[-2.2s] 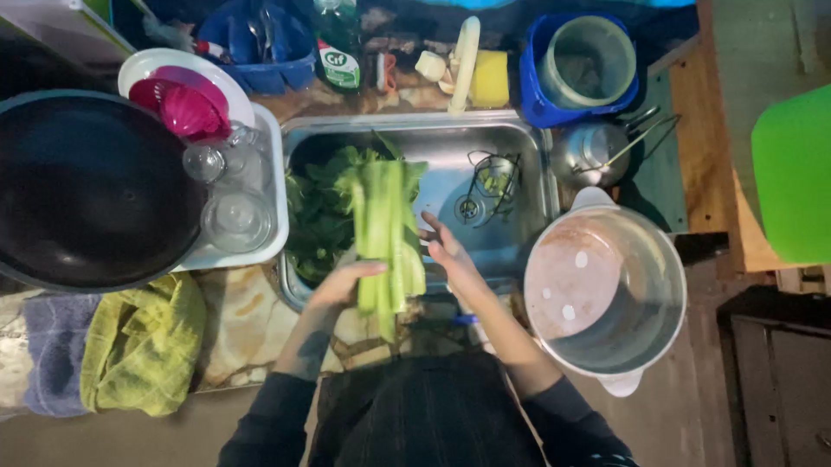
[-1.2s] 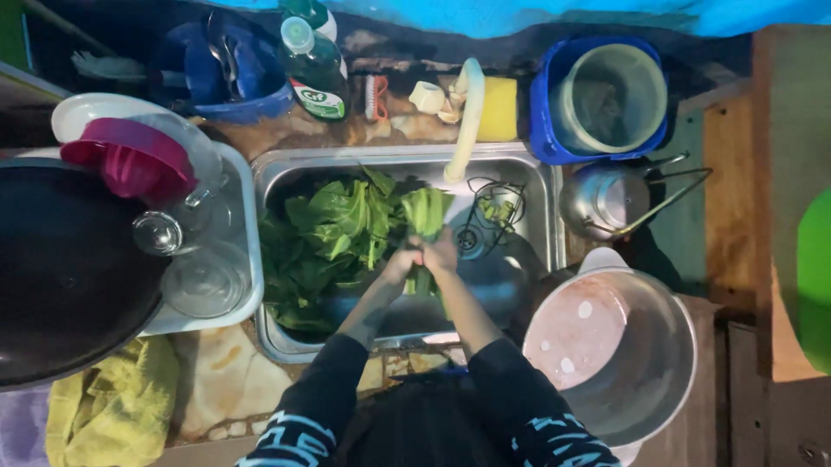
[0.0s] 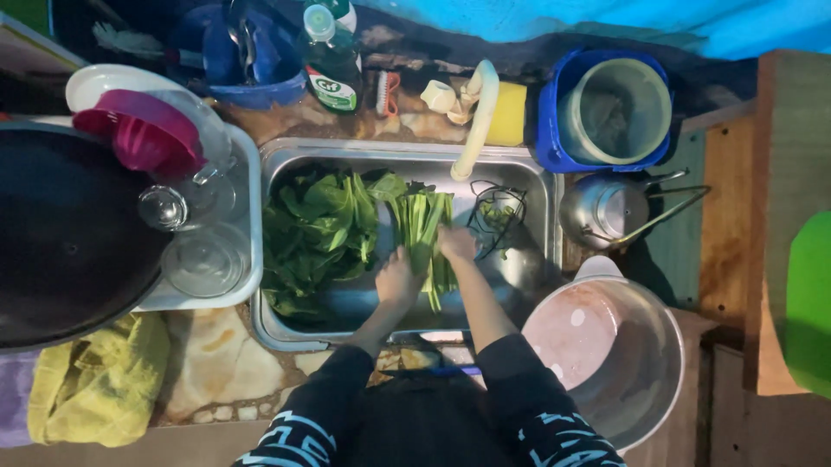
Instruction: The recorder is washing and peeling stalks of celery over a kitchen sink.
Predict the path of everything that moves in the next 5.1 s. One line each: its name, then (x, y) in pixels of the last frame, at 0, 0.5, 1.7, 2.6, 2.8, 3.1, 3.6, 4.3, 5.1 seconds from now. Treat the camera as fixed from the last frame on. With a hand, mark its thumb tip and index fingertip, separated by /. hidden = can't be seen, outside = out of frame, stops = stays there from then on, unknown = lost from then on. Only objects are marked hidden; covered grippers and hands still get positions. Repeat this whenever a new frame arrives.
wide leafy celery stalk: (426, 240) (429, 239) (419, 224) (429, 226) (439, 218) (449, 208) (447, 189) (426, 208) (434, 217)
cream tap knob: (439, 96) (433, 92) (459, 125) stops
left hand: (425, 276)/(403, 253) (416, 273)/(403, 265) (399, 257)/(402, 249) (409, 257)/(412, 250) (435, 239)/(434, 230) (459, 198)/(460, 193) (437, 213)/(436, 207) (414, 234)/(420, 225) (415, 240)/(421, 229)
right hand: (440, 224)/(449, 232) (422, 107)/(427, 76) (425, 173)/(429, 158) (440, 182)/(446, 178) (461, 178)/(463, 172) (480, 173)/(486, 163) (463, 168)/(469, 152) (429, 193)/(437, 180) (459, 160)/(460, 165)

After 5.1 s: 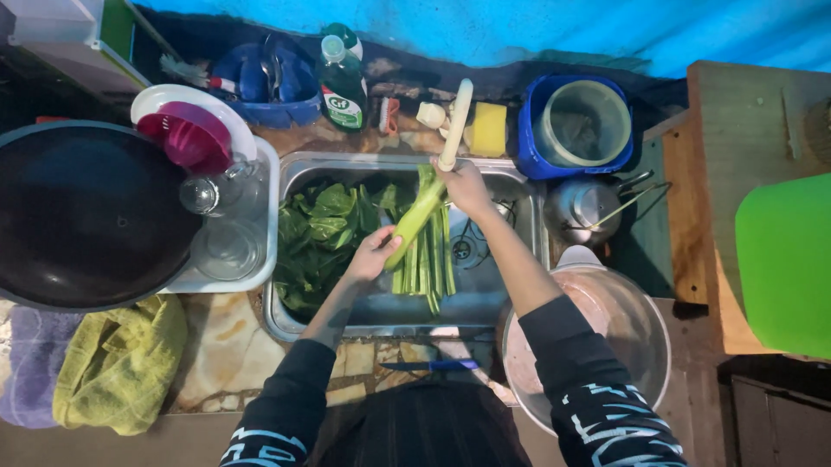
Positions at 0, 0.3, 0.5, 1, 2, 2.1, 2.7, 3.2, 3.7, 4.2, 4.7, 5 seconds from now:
wide leafy celery stalk: (415, 217) (412, 214) (409, 208) (421, 187) (419, 206) (414, 210) (416, 213) (420, 214) (429, 219) (426, 220) (406, 212) (409, 210)
left hand: (400, 239)/(405, 231) (397, 236)/(402, 232) (397, 232)/(401, 228) (408, 212)/(414, 217) (397, 241)/(381, 215) (394, 243)/(381, 221) (397, 249)/(396, 238) (405, 236)/(401, 225) (434, 175)/(428, 173) (403, 164)/(413, 176) (410, 201)/(405, 193) (417, 195)/(414, 190)
right hand: (434, 162)/(436, 168) (427, 186)/(428, 171) (423, 183)/(439, 177) (417, 212)/(419, 205) (442, 169)/(439, 167) (427, 183)/(430, 174) (440, 163)/(439, 158) (428, 189)/(440, 157) (433, 193)/(439, 184) (435, 186)/(440, 188) (430, 172)/(434, 173) (434, 164)/(433, 162)

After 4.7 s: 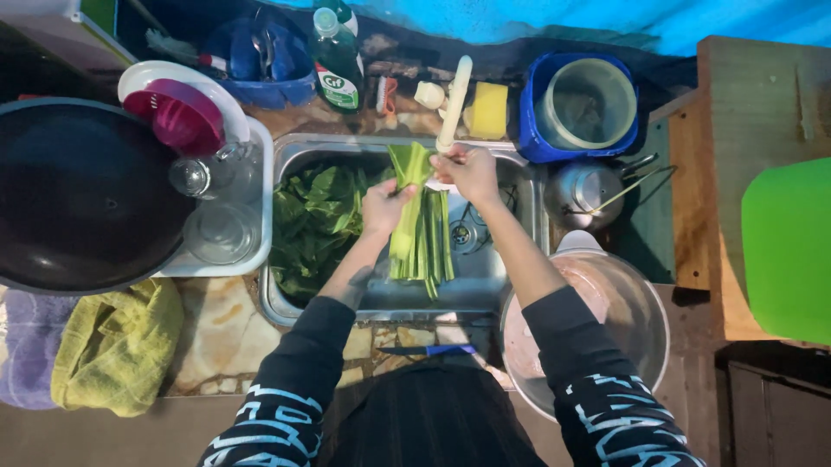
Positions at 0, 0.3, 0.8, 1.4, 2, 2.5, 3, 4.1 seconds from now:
wide leafy celery stalk: (409, 200) (412, 198) (445, 161) (435, 165) (424, 183) (418, 187) (427, 180) (601, 310)
left hand: (414, 188)/(408, 181) (420, 182)/(417, 177) (432, 179)/(429, 181) (406, 195)/(406, 192) (390, 215)/(386, 207) (382, 221)/(382, 210) (389, 211)/(384, 209) (401, 276)/(400, 266)
right hand: (434, 158)/(438, 159) (438, 150)/(437, 147) (470, 124)/(475, 121) (465, 124)/(471, 119) (434, 174)/(462, 145) (463, 140)/(453, 134) (459, 149)/(464, 131) (644, 321)/(657, 318)

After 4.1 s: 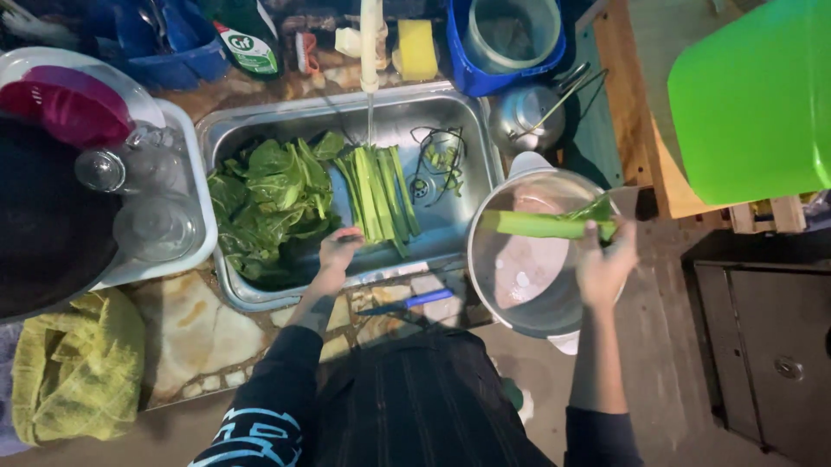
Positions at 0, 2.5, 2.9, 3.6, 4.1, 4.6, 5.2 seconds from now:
wide leafy celery stalk: (552, 224) (530, 263) stops
slender celery stalk: hidden hidden hidden (341, 200) (343, 165) (343, 155) (354, 134)
left hand: (361, 240)/(358, 230) (336, 240)/(335, 235) (334, 243)/(329, 240) (352, 229)/(335, 222) (353, 194)/(336, 183) (345, 179)/(341, 183) (351, 127)/(355, 133)
right hand: (591, 223)/(601, 218) (514, 237)/(507, 218) (422, 243)/(427, 231) (359, 135)/(347, 104) (337, 133)/(335, 134) (350, 113)/(340, 129) (356, 113)/(345, 109)

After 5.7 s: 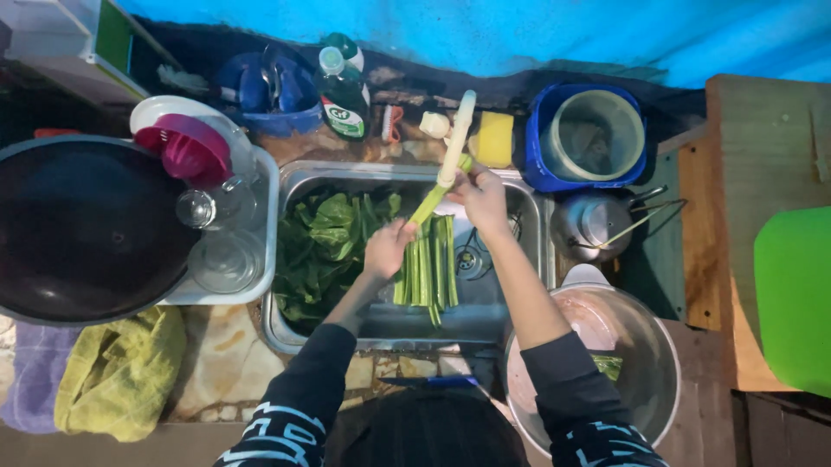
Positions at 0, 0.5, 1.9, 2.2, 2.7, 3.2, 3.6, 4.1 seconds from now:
slender celery stalk: (438, 193) (431, 206) (445, 185) (441, 192) (423, 212) (453, 185) (496, 193) (650, 224)
left hand: (413, 223)/(409, 228) (435, 211)/(435, 208) (426, 215)/(433, 211) (423, 224)/(425, 215) (409, 246)/(405, 238) (412, 238)/(413, 232) (394, 222)/(415, 225) (373, 238)/(392, 235)
right hand: (457, 169)/(450, 164) (434, 188)/(431, 185) (459, 166)/(462, 159) (439, 193)/(442, 182) (424, 203)/(424, 193) (456, 181)/(459, 172) (492, 192)/(498, 183) (658, 221)/(665, 207)

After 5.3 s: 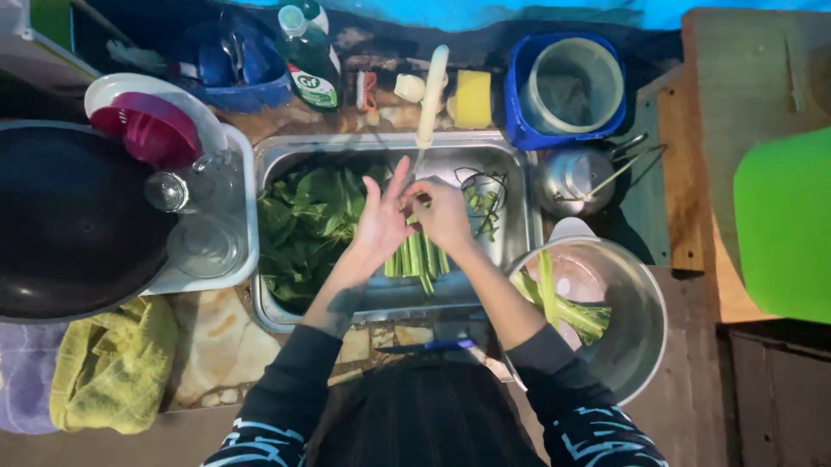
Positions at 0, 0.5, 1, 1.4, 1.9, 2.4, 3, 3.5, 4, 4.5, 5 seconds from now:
medium celery stalk: hidden hidden hidden hidden hidden hidden (413, 198) (405, 194) (412, 198) (419, 184) (421, 167)
thin short celery stalk: hidden hidden hidden hidden hidden hidden hidden (402, 201) (399, 195) (406, 183) (378, 208)
cream curved faucet spout: (432, 95) (442, 95) (484, 75) (476, 70) (435, 90) (427, 96) stops
left hand: (363, 177)/(405, 162) (422, 151)/(427, 122) (475, 155)/(483, 117) (485, 152)/(482, 106) (423, 162)/(420, 124) (370, 264)/(374, 249) (419, 211)/(410, 194) (414, 203)/(412, 201) (417, 196)/(414, 190) (422, 181)/(423, 177) (395, 203)/(400, 208)
right hand: (411, 203)/(406, 195) (515, 155)/(514, 150) (476, 163)/(486, 156) (484, 147)/(490, 140) (432, 158)/(426, 148) (392, 220)/(410, 197) (406, 185)/(408, 173) (421, 155)/(420, 155) (421, 163)/(424, 146) (425, 151)/(428, 135) (439, 135)/(441, 115)

